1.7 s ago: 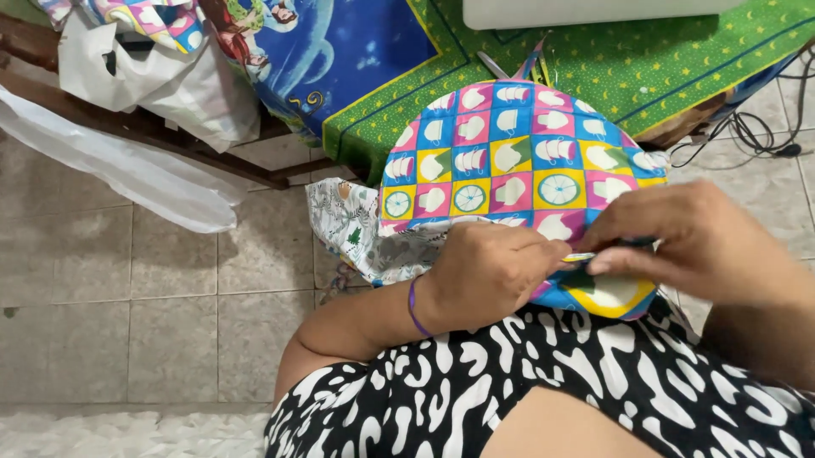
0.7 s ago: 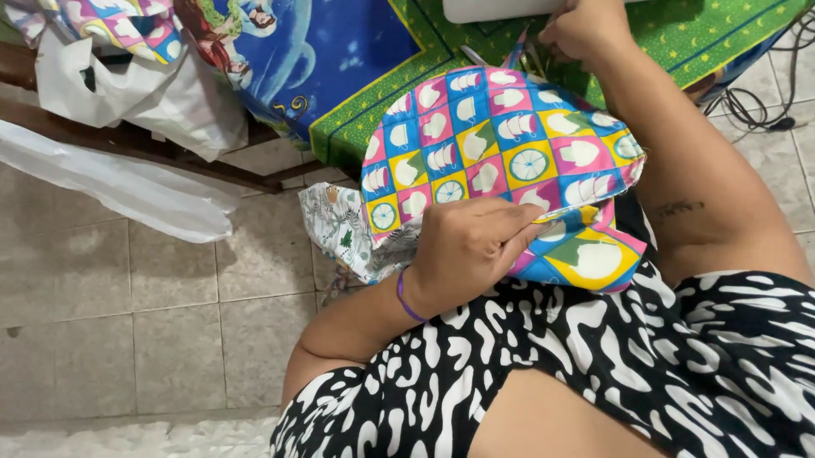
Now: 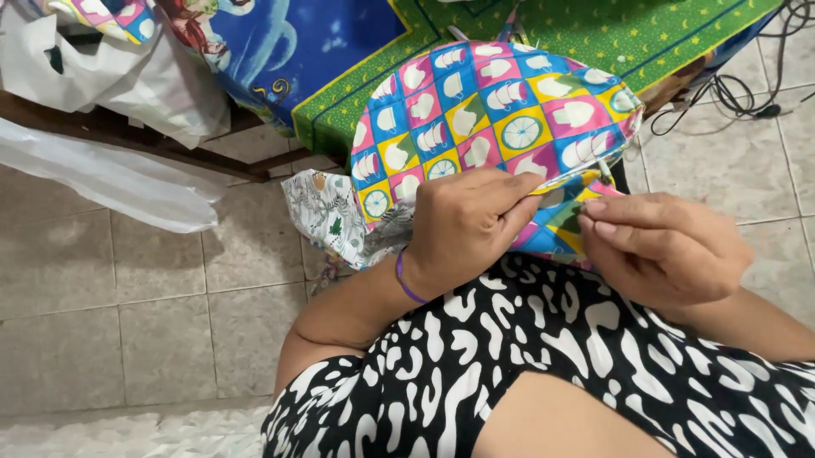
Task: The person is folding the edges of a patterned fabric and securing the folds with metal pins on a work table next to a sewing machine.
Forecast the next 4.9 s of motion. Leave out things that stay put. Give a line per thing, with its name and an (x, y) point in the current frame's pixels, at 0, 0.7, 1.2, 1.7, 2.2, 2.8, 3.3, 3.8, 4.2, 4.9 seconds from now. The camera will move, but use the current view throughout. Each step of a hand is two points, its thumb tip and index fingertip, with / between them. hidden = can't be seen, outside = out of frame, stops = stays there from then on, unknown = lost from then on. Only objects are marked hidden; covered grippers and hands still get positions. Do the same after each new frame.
left hand: (537, 191)/(544, 179) (547, 194)/(554, 175) (550, 195)/(561, 179) (548, 192)/(557, 175) (554, 193)/(562, 177) (561, 205)/(566, 188) (550, 201)/(563, 186) (545, 200)/(563, 190) (556, 193)/(572, 181) (559, 207)/(578, 188)
right hand: (581, 219)/(602, 230) (571, 221)/(580, 223) (569, 216)/(578, 223) (570, 220)/(585, 224) (566, 214)/(578, 219) (582, 190)/(592, 204) (591, 182)/(598, 193) (583, 177)/(590, 173) (582, 180)/(605, 153) (582, 189)/(601, 163)

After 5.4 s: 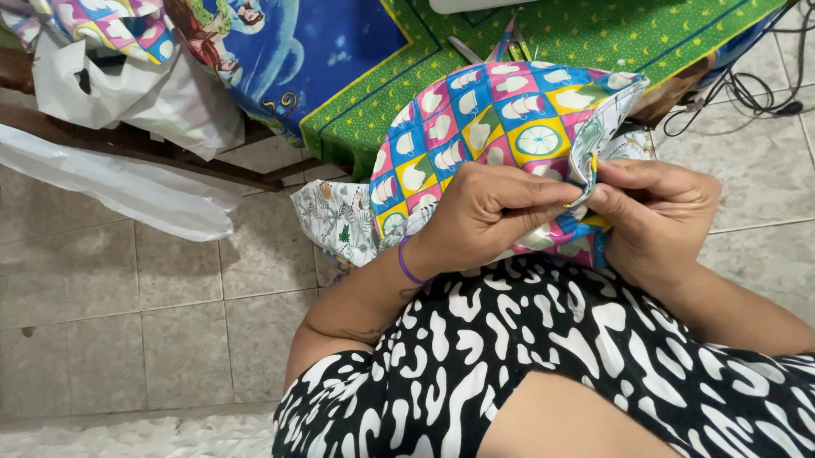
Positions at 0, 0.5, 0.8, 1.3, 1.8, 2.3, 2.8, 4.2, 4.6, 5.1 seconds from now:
colorful checkered fabric with leaf-print lining: (490, 137) (495, 143) (477, 147) (562, 141) (633, 182) (653, 184) (625, 157) (638, 111) outside outside
left hand: (561, 212)/(579, 194) (542, 218)/(584, 191) (552, 230)/(552, 202) (542, 215)/(536, 204) (593, 195)/(607, 173) (617, 200)/(636, 160) (628, 209)/(644, 186) (580, 113)/(573, 104) outside outside
right hand: (584, 189)/(604, 166) (592, 212)/(627, 168) (580, 214)/(572, 176) (655, 190)/(650, 167) (771, 169)/(788, 128) (777, 194)/(799, 160) (645, 203)/(688, 164) outside outside unknown

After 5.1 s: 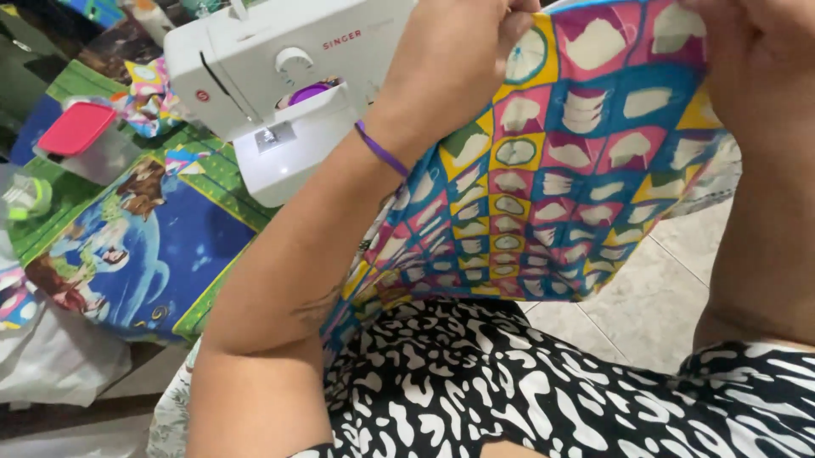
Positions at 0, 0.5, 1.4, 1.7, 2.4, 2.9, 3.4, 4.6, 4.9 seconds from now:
colorful checkered fabric with leaf-print lining: (535, 178) (574, 194) (592, 235) (570, 239) (538, 267) (531, 323) (431, 313) (450, 276) (459, 275)
left hand: (524, 18)/(527, 19) (656, 59)/(617, 69) (635, 156)/(595, 171) (600, 172)/(571, 174) (566, 218)/(558, 177) (530, 294)/(528, 281) (470, 363)/(475, 348) (428, 250)/(431, 247) (437, 236)/(439, 238)

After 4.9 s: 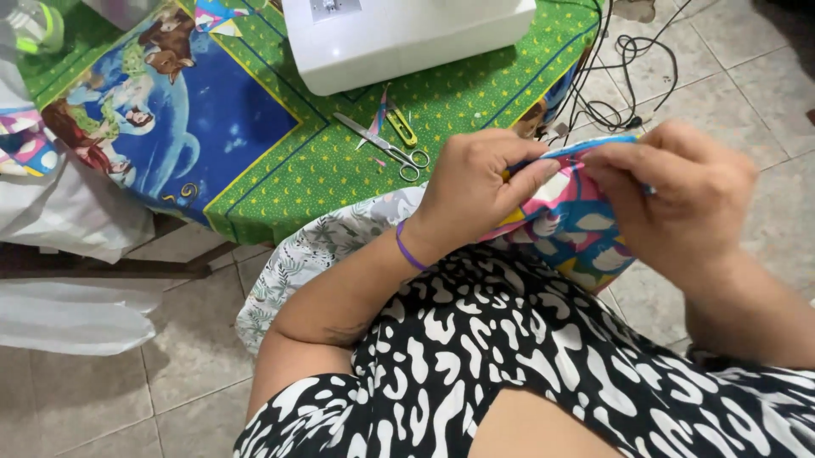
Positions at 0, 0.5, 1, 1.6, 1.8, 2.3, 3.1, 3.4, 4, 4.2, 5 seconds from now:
colorful checkered fabric with leaf-print lining: (560, 216) (557, 211) (560, 210) (562, 219) (562, 220) (544, 227) (546, 221) (545, 219) (542, 222) (549, 220) (551, 221)
left hand: (557, 164)/(550, 167) (559, 176)/(557, 169) (555, 178)/(557, 166) (562, 180)/(564, 165) (559, 188)/(565, 170) (544, 200)/(554, 194) (550, 194)/(567, 183) (553, 194)/(572, 185) (549, 196)/(573, 186) (541, 195)/(566, 183) (543, 195)/(569, 188)
right hand: (599, 153)/(594, 152) (588, 163)/(574, 171) (579, 158)/(575, 166) (577, 170)/(572, 180) (579, 166)/(573, 179) (592, 171)/(589, 191) (574, 191)/(578, 175) (577, 189)/(578, 178) (578, 194)/(583, 180) (591, 179)/(588, 176) (619, 170)/(594, 168)

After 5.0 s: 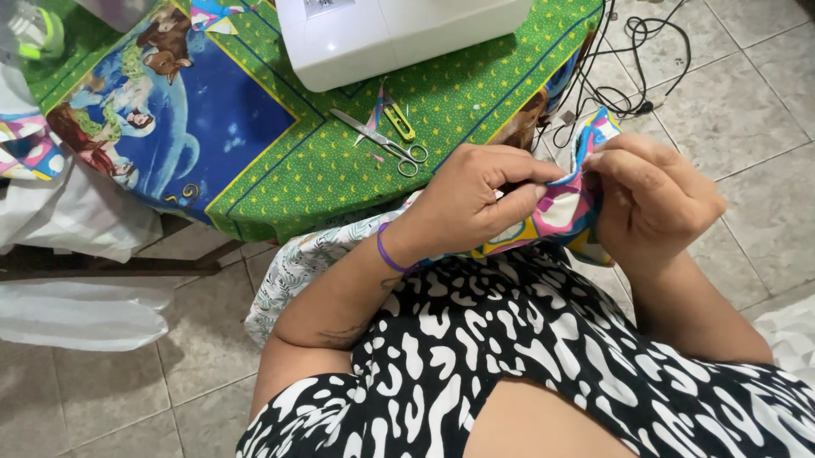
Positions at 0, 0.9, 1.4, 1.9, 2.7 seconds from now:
small metal pin: hidden (578, 204) (587, 190) (556, 208) hidden
left hand: (541, 190)/(569, 181) (556, 208)/(575, 202) (554, 198)/(570, 193) (547, 196)/(573, 189) (521, 197)/(519, 180)
right hand: (620, 162)/(595, 160) (591, 195)/(586, 196) (608, 191)/(606, 184) (576, 202)/(599, 178) (615, 178)/(609, 163)

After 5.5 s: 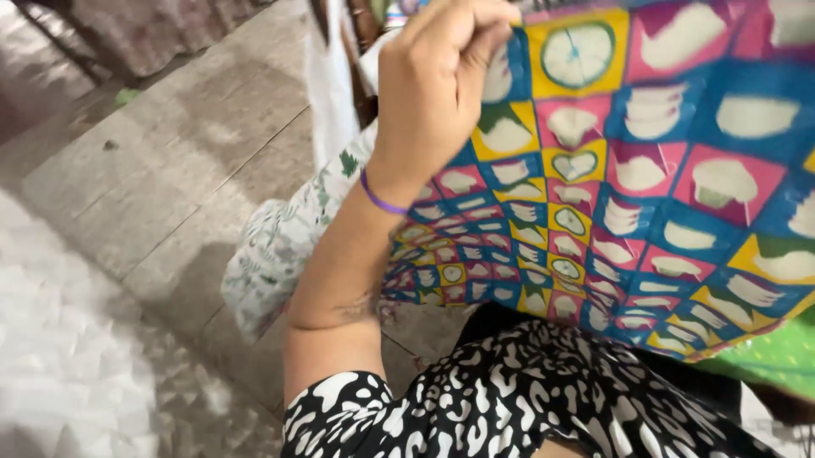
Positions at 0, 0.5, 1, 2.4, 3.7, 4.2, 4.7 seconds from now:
colorful checkered fabric with leaf-print lining: (586, 197) outside outside outside outside outside outside
left hand: (504, 24)/(509, 27) (782, 306)/(762, 292) outside outside outside outside (755, 432)/(766, 426)

